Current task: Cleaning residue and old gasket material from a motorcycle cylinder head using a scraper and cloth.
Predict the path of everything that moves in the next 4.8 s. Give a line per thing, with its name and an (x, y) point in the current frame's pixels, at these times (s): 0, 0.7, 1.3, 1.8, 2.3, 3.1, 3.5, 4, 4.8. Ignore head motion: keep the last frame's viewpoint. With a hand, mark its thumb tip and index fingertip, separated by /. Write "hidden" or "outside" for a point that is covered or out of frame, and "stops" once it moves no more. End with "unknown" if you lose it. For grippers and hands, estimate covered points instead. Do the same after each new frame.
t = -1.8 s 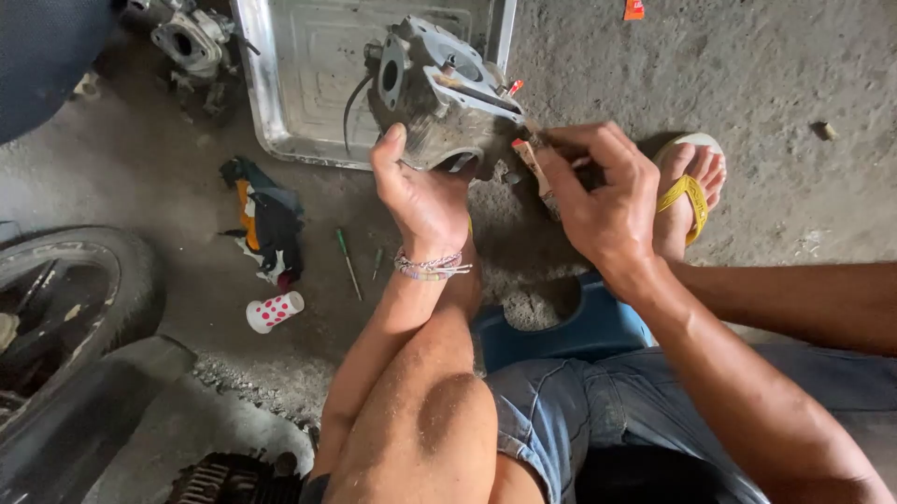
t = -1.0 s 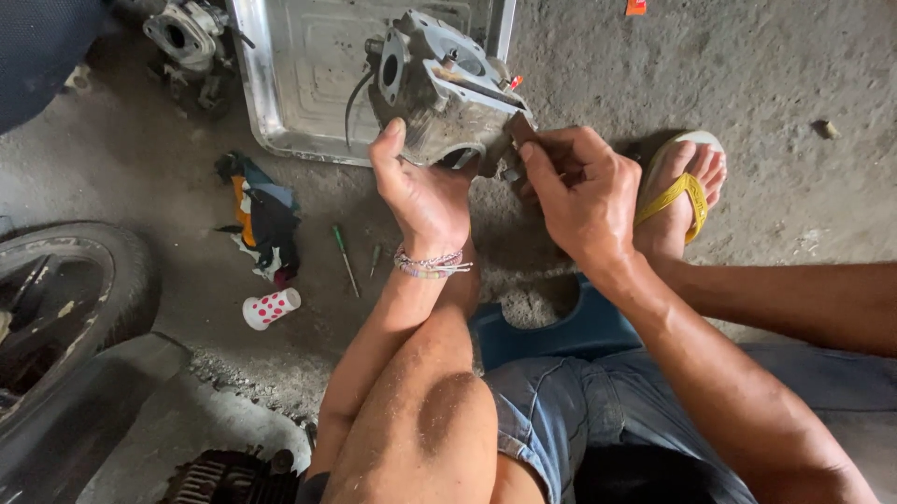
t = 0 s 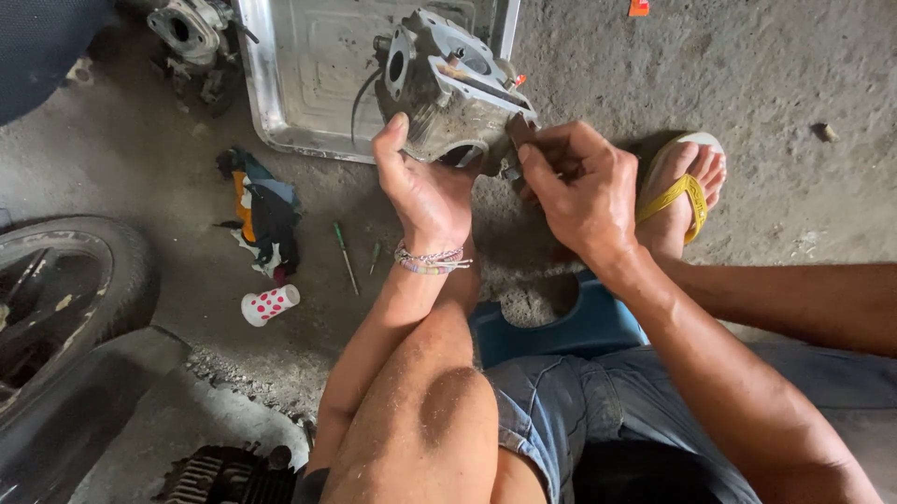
grey metal cylinder head: (451, 91) (460, 90) (454, 90) (457, 93) (491, 125) (543, 139) (554, 167) (598, 146) (625, 140)
rusty scraper knife with brown handle: (526, 140) (533, 140) (533, 141) (542, 134) (637, 132) (792, 64) (822, 70) (658, 177) (706, 147)
left hand: (404, 106)/(431, 77) (413, 113)/(442, 87) (416, 103)/(431, 84) (408, 113)/(436, 91) (438, 125)/(473, 119) (535, 110)/(482, 108) (556, 125)/(492, 112) (611, 120)/(511, 92) (661, 209)/(548, 94)
right hand: (525, 151)/(531, 147) (536, 152)/(539, 148) (536, 152)/(539, 148) (537, 142)/(535, 142) (573, 170)/(561, 152) (708, 157)/(665, 156) (710, 137)/(702, 117) (650, 179)/(649, 164) (701, 151)/(697, 148)

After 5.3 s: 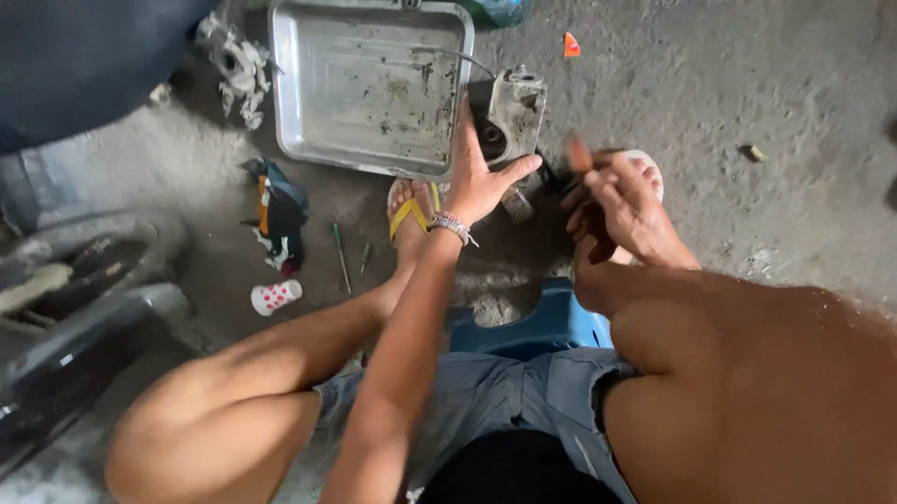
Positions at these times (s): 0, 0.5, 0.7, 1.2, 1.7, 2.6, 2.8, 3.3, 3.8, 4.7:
grey metal cylinder head: (512, 118) (507, 112) (514, 107) (510, 100) stops
rusty scraper knife with brown handle: (583, 165) (567, 160) (573, 157) (576, 135) (576, 132) (584, 119) (571, 143) (584, 119) (593, 121) (581, 118)
right hand: (592, 173)/(580, 160) (570, 185)/(552, 166) (579, 177)/(562, 158) (576, 158)/(547, 125) (572, 153)/(545, 123) (584, 135)/(573, 97) (572, 154)/(563, 124) (574, 133)/(559, 106) (588, 135)/(592, 106) (572, 132)/(562, 106)

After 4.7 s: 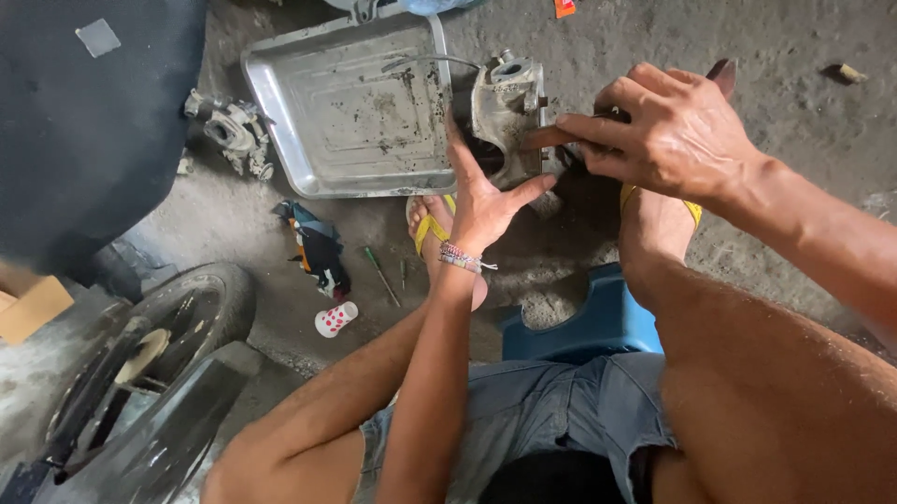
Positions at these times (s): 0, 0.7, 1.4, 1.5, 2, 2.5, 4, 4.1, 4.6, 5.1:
grey metal cylinder head: (505, 112) (516, 112) stops
rusty scraper knife with brown handle: (589, 126) (571, 145) (571, 167) (571, 170) (572, 168) (577, 169) (587, 138) (582, 129) (575, 117) (572, 132)
left hand: (549, 178)/(449, 112) (508, 126)/(460, 101) (486, 117)/(459, 101) (491, 115)/(463, 98) (491, 117)/(461, 99) (499, 116)/(467, 100) (483, 128)/(457, 98) (481, 128)/(452, 99) (482, 128)/(456, 97) (486, 126)/(460, 97)
right hand: (580, 145)/(562, 116) (561, 131)/(566, 111) (558, 137)/(568, 137) (551, 140)/(563, 142) (551, 134)/(563, 135) (559, 136)/(571, 140) (572, 147)/(576, 132) (564, 134)/(567, 114) (557, 121)/(561, 106) (559, 141)/(557, 125)

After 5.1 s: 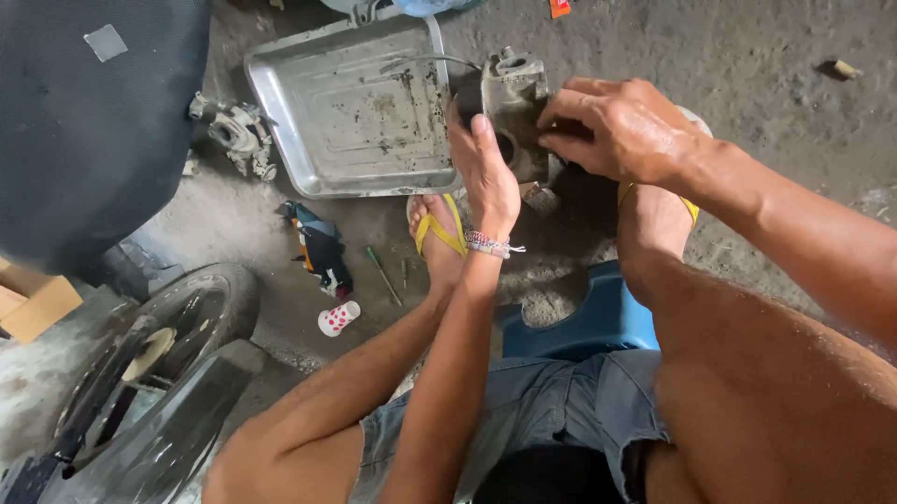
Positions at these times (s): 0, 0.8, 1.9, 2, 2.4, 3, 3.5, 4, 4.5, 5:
rusty scraper knife with brown handle: (561, 129) (559, 125) (566, 151) (565, 127) (586, 145) (616, 148) (590, 147) (578, 172) (580, 169) (586, 160)
left hand: (476, 124)/(452, 96) (476, 125)/(450, 96) (472, 126)/(453, 98) (472, 125)/(451, 98) (474, 124)/(455, 95) (475, 128)/(448, 101) (542, 139)/(452, 97) (534, 140)/(455, 96) (535, 135)/(458, 95) (546, 126)/(465, 92)
right hand: (548, 138)/(546, 122) (542, 132)/(547, 114) (557, 159)/(547, 143) (562, 135)/(567, 116) (582, 139)/(592, 143) (588, 173)/(596, 148) (599, 150)/(604, 168) (577, 162)/(581, 187) (581, 158)/(584, 177) (586, 153)/(587, 169)

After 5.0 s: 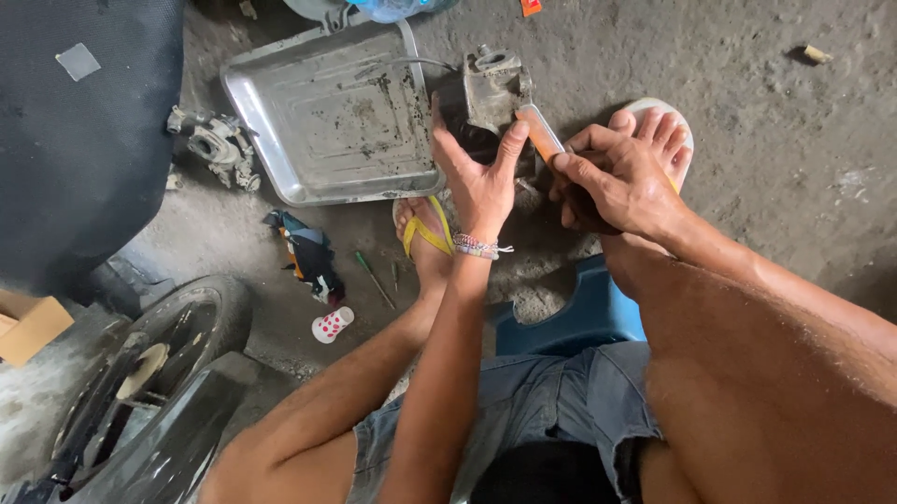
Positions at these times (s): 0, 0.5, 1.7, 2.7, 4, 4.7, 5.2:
rusty scraper knife with brown handle: (559, 160) (564, 164) (573, 131) (568, 124) (564, 126) (558, 121) (549, 135)
left hand: (519, 128)/(437, 97) (514, 138)/(430, 104) (536, 122)/(435, 87) (515, 137)/(428, 106) (513, 138)/(427, 105) (510, 138)/(426, 106) (517, 133)/(425, 100)
right hand: (558, 153)/(561, 169) (565, 162)/(573, 177) (563, 145)/(580, 92) (563, 139)/(550, 108) (559, 147)/(550, 106) (558, 136)/(553, 120) (547, 148)/(549, 108)

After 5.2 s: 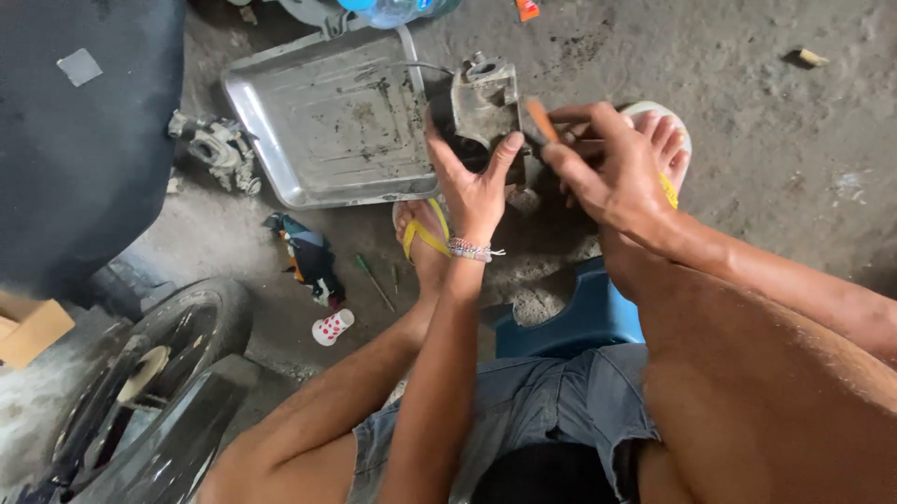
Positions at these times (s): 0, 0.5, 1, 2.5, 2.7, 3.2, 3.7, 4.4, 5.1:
rusty scraper knife with brown handle: (552, 136) (565, 121) (584, 95) (575, 107) (570, 104) (583, 96) (575, 108) (567, 106) (573, 95)
left hand: (521, 135)/(428, 101) (513, 137)/(431, 104) (507, 137)/(428, 106) (501, 142)/(426, 110) (501, 141)/(428, 109) (510, 137)/(431, 106) stops
right hand: (551, 149)/(553, 109) (557, 124)/(538, 109) (564, 111)/(531, 106) (550, 125)/(527, 113) (548, 116)/(515, 118) (548, 113)/(534, 103) (551, 125)/(537, 114) (562, 112)/(563, 97) (556, 114)/(528, 96)

